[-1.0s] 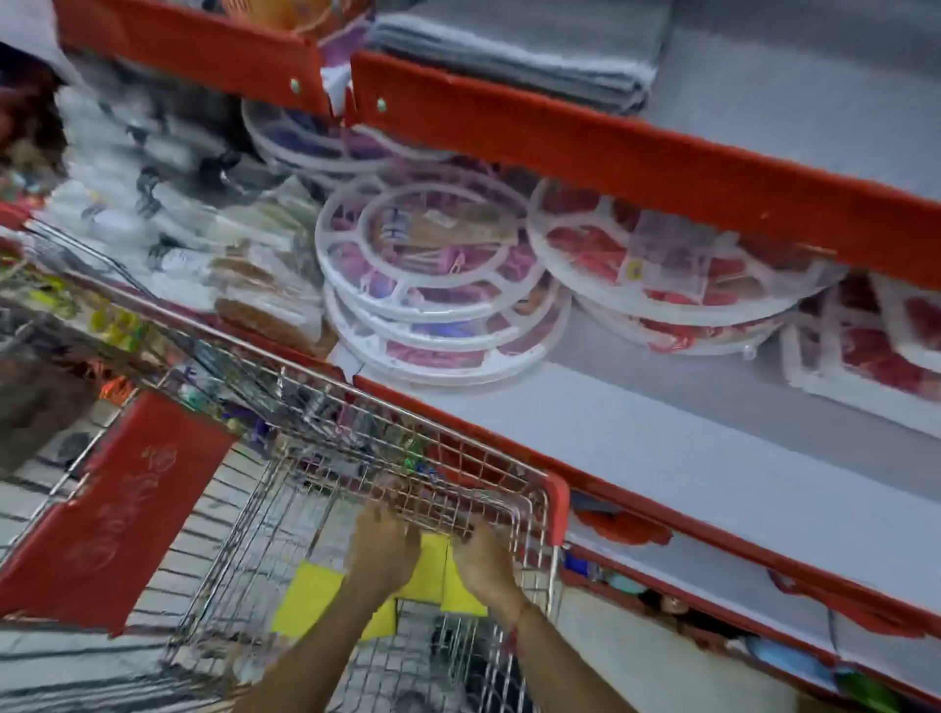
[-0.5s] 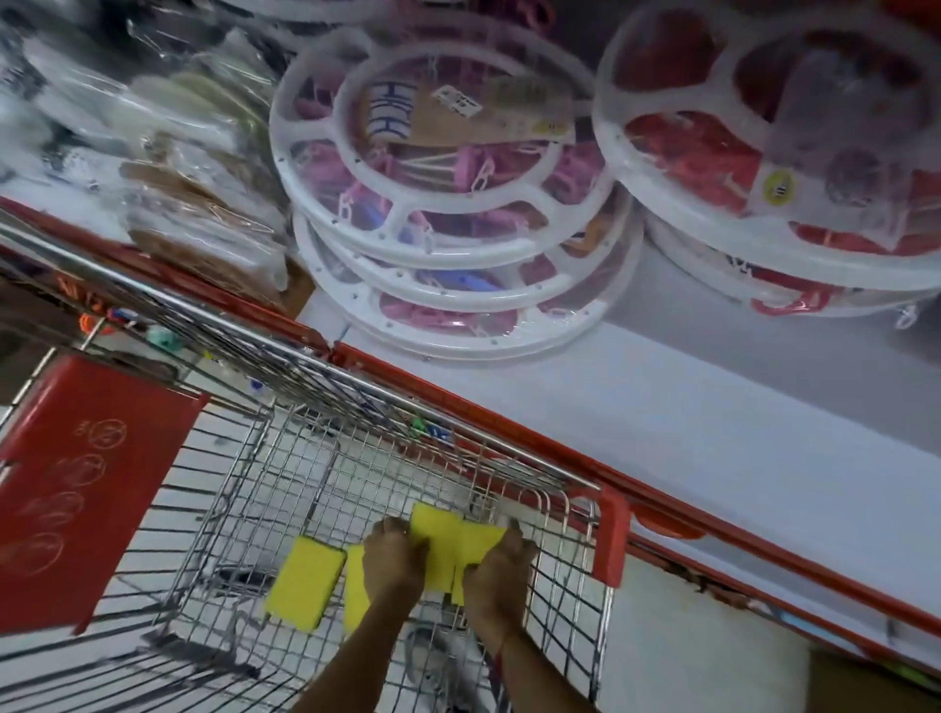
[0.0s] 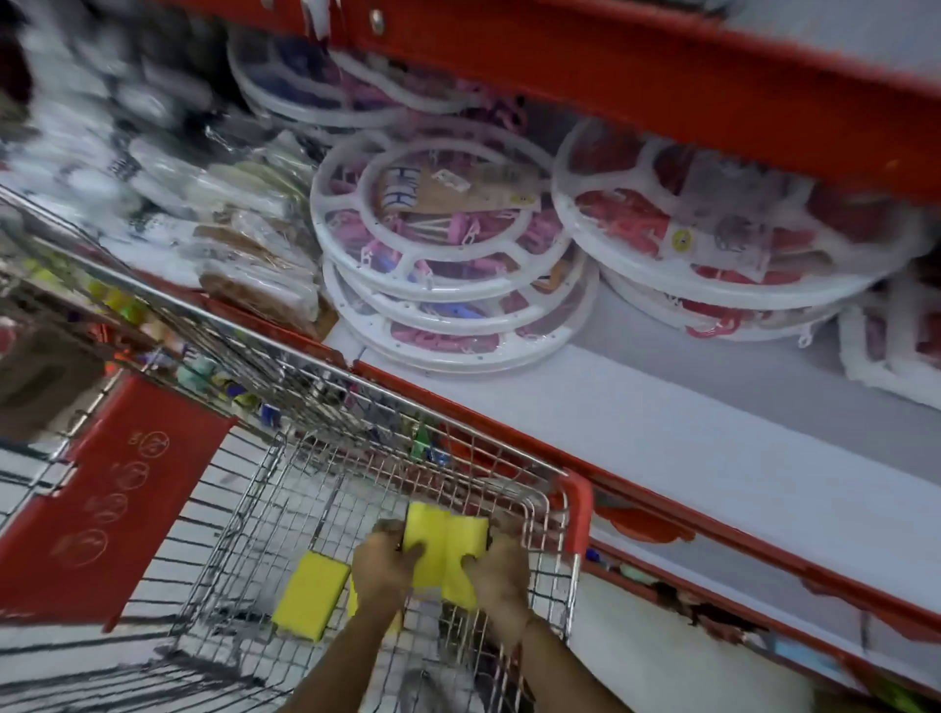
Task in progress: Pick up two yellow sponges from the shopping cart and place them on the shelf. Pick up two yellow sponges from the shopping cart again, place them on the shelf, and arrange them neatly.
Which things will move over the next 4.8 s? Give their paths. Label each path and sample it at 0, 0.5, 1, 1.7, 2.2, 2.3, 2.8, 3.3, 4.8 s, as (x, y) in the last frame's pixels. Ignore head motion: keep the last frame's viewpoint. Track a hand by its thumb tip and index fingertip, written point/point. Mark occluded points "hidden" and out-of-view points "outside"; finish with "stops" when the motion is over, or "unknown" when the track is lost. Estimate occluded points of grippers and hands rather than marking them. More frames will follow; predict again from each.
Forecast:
yellow sponge: (426, 544) (473, 498) outside outside outside stops
yellow sponge: (465, 559) (557, 516) outside outside outside stops
yellow sponge: (310, 594) (310, 594) (310, 594) (310, 594) (310, 594) (310, 594) (310, 594) (315, 590) (894, 180)
yellow sponge: (368, 606) (368, 606) (368, 606) (368, 606) (368, 606) (368, 606) (368, 606) (374, 590) outside
left hand: (428, 543)/(410, 536) (467, 485)/(448, 464) outside/(935, 53) outside/(939, 48) (907, 34)/(893, 62) (715, 183)/(707, 210) (347, 521)/(359, 526) (327, 596)/(303, 601) (899, 184)/(827, 186)
right hand: (465, 560)/(490, 518) (563, 509)/(587, 469) outside outside outside (851, 268)/(849, 219) (433, 570)/(437, 559) (386, 608)/(401, 607) outside

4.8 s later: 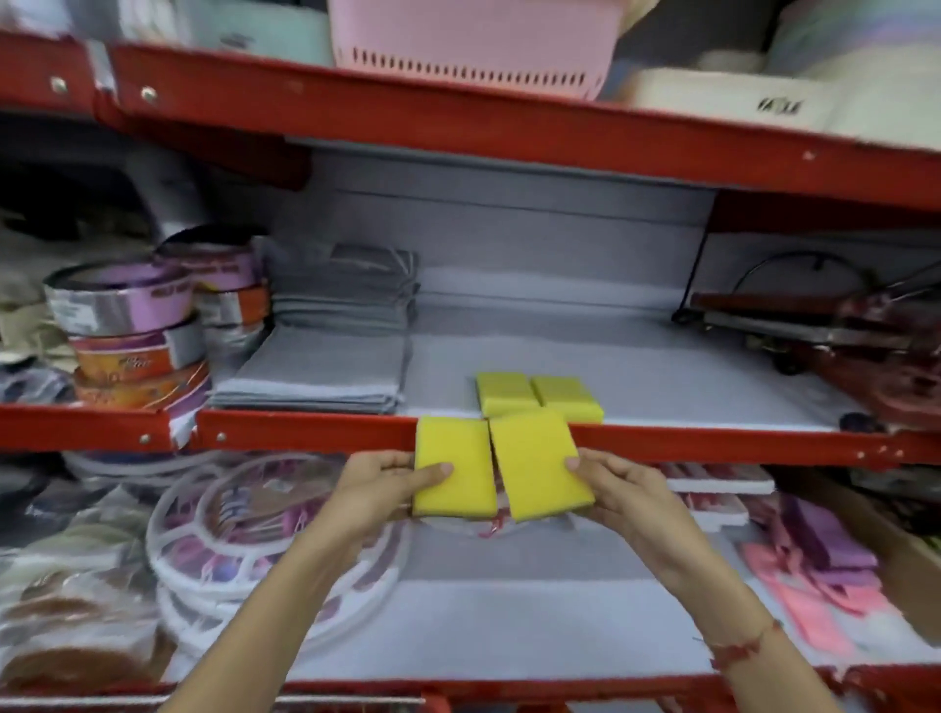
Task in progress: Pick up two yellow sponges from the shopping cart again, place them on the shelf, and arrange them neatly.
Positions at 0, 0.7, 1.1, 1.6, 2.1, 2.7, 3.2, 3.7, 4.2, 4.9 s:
yellow sponge: (454, 468) (641, 389) (643, 401) (643, 401) (643, 401) (643, 401) (639, 403) (634, 404) (638, 405) (642, 404)
yellow sponge: (540, 463) (687, 396) (697, 401) (697, 401) (697, 401) (697, 401) (697, 401) (697, 401) (683, 403) (694, 407)
left hand: (449, 473)/(439, 472) (634, 381)/(597, 355) (603, 359)/(586, 357) (526, 388)/(516, 372) (538, 398)/(527, 382) (538, 400)/(524, 385) (573, 398)/(563, 379) (570, 401)/(561, 385) (619, 408)/(608, 391) (626, 379)/(611, 351)
right hand: (570, 466)/(559, 460) (693, 392)/(694, 393) (677, 366)/(674, 355) (565, 396)/(559, 393) (566, 406)/(555, 390) (571, 407)/(557, 401) (628, 396)/(656, 417) (618, 403)/(608, 403) (690, 399)/(710, 424) (674, 376)/(666, 356)

